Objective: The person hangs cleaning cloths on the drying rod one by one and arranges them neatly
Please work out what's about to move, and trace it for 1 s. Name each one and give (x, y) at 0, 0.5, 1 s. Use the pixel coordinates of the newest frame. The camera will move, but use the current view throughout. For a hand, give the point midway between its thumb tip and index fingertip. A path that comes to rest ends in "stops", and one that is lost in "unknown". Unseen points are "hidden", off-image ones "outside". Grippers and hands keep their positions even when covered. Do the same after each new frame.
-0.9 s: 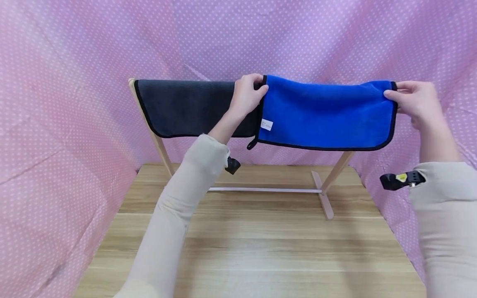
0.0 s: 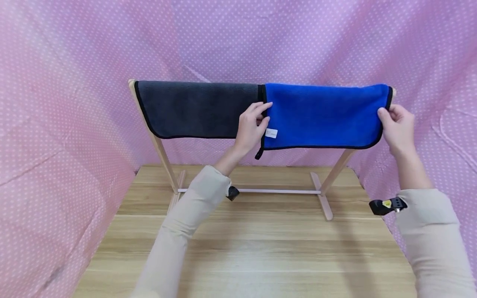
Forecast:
left hand: (269, 108) (267, 108) (261, 119)

